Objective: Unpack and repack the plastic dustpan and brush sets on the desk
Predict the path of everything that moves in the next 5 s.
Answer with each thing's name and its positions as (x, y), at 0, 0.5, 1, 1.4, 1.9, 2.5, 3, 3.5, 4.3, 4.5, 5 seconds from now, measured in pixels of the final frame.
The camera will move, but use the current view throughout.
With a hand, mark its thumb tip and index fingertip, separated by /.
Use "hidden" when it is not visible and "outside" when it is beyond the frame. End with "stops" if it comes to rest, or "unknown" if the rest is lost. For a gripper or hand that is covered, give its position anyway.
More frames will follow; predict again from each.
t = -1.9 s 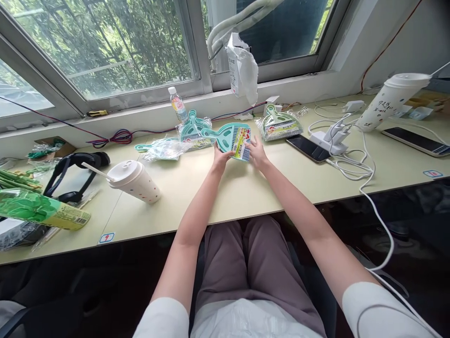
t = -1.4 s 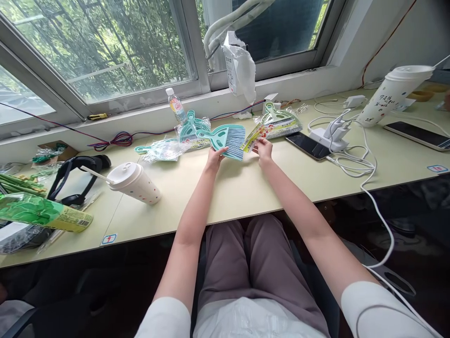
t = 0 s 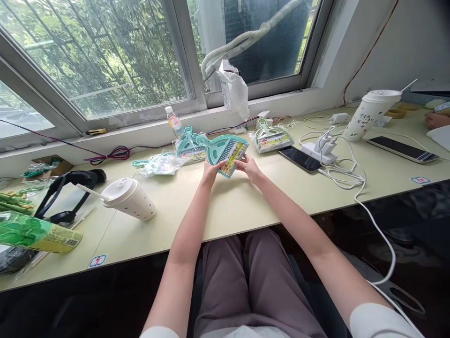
left hand: (227, 161)/(216, 148) (229, 163)/(219, 148) (230, 163)/(217, 147) (227, 165)/(218, 150) (221, 164)/(219, 151) (226, 168)/(220, 151) (229, 167)/(221, 151) (229, 169)/(222, 153) (216, 157)/(209, 152) (192, 162)/(184, 151) (171, 168)/(176, 163)
right hand: (233, 159)/(235, 154) (234, 160)/(236, 157) (235, 158)/(237, 156) (237, 158)/(237, 156) (237, 161)/(237, 157) (239, 161)/(239, 157) stops

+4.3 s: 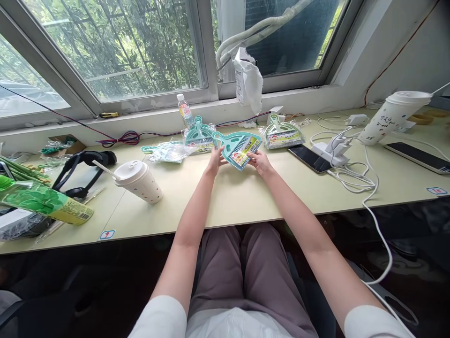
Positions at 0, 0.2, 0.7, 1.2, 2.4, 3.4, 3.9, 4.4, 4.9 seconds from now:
clear plastic bag: (171, 151) (171, 151) (168, 153) (200, 141) (201, 137) (222, 132) (240, 134) (239, 135) (231, 145)
left hand: (223, 149)/(217, 143) (199, 151)/(192, 140) (179, 156)/(184, 151) (203, 153)/(212, 155) (209, 148)/(211, 148) (215, 144)/(211, 139) (230, 146)/(238, 147) (237, 150)/(214, 141) (237, 156)/(239, 150)

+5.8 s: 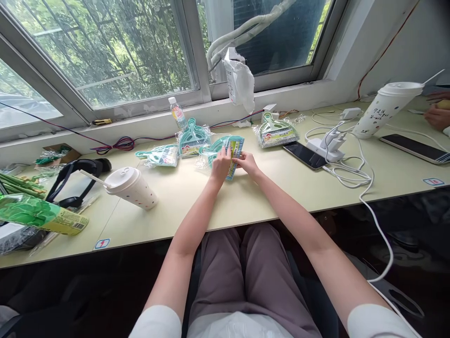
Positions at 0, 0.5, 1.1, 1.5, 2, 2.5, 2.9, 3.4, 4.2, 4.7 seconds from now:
teal dustpan and brush set: (225, 153) (228, 149) (232, 146) (234, 143) (235, 140) (236, 138) (235, 137) (236, 137) (238, 142) (236, 142)
colorful paper label card: (233, 156) (236, 153) (238, 151) (241, 148) (242, 145) (242, 145) (242, 144) (243, 145) (243, 151) (240, 152)
clear plastic bag: (214, 154) (219, 150) (225, 144) (229, 137) (232, 133) (235, 131) (235, 130) (237, 134) (239, 147) (237, 149)
left hand: (228, 158)/(233, 150) (228, 159)/(233, 149) (228, 160)/(233, 159) (228, 157)/(234, 148) (235, 156)/(239, 144) (234, 150)/(227, 144) (234, 149)/(227, 143) (232, 147)/(227, 143) (238, 156)/(236, 152) (232, 157)/(234, 153)
right hand: (230, 159)/(232, 155) (233, 157)/(235, 153) (236, 153)/(238, 151) (237, 151)/(240, 149) (239, 148)/(242, 147) (242, 146)/(245, 145) (242, 147)/(244, 145) (243, 146)/(245, 144) (241, 152)/(246, 151) (242, 154)/(243, 152)

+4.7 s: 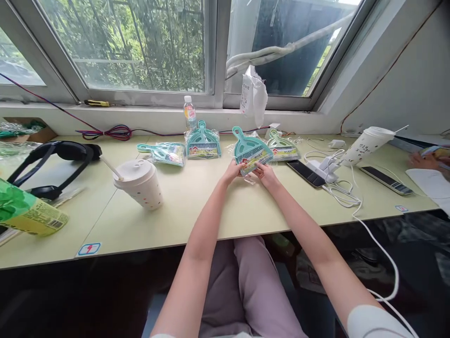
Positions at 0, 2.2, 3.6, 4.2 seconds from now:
teal dustpan and brush set: (251, 151) (234, 162) (242, 160) (206, 145)
colorful paper label card: (254, 161) (236, 167) (242, 168) (212, 154)
clear plastic bag: (251, 159) (235, 163) (242, 162) (207, 147)
left hand: (247, 166)/(247, 162) (226, 171)/(226, 166) (239, 170)/(234, 161) (203, 164)/(193, 160)

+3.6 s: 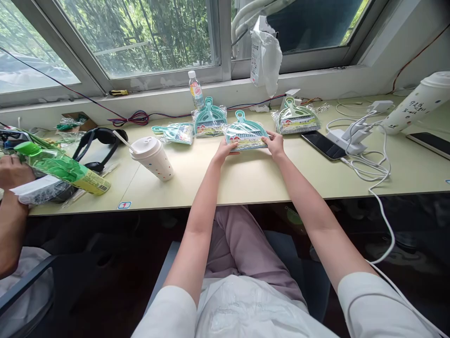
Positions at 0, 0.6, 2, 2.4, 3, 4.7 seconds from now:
teal dustpan and brush set: (245, 133) (209, 119) hidden (167, 136) (172, 129) (174, 126)
colorful paper label card: (246, 142) (215, 128) hidden (176, 138) (180, 132) (180, 127)
clear plastic bag: (245, 135) (210, 121) hidden (169, 137) (174, 130) (176, 126)
teal dustpan and brush set: (210, 118) (210, 118) (210, 118) (210, 118) (210, 118) (222, 113)
colorful paper label card: (210, 130) (210, 130) (210, 130) (210, 130) (210, 130) (224, 127)
clear plastic bag: (210, 121) (210, 121) (210, 121) (210, 121) (210, 121) (223, 120)
left hand: (239, 143)/(237, 135) (206, 139)/(198, 136) unknown
right hand: (260, 137)/(262, 131) (257, 131)/(256, 129) (248, 126)/(246, 120) (193, 140)/(184, 135) unknown

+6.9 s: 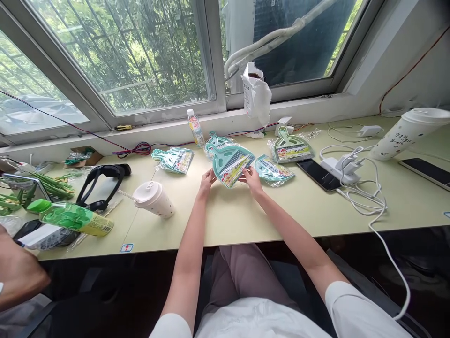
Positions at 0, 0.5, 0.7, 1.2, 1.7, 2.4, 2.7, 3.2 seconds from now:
teal dustpan and brush set: (230, 161) (224, 173) (229, 179) (258, 150) (254, 152) (243, 157) (232, 162) hidden
colorful paper label card: (236, 169) (233, 176) (239, 182) (265, 157) (260, 159) (249, 164) (244, 167) (258, 155)
clear plastic bag: (230, 162) (221, 173) (209, 174) (201, 161) (183, 157) (172, 160) stops
left hand: (215, 167)/(219, 168) (196, 166)/(199, 162) (206, 166)/(204, 162) (196, 163)/(194, 165) (194, 160)/(187, 161) (216, 164)/(215, 161) (218, 165)/(220, 164) unknown
right hand: (240, 166)/(242, 169) (234, 176)/(240, 172) (240, 179)/(243, 174) (264, 158)/(269, 157) (258, 159)/(263, 159) (247, 165)/(251, 164) (245, 167)/(247, 167) (242, 152)/(240, 148)

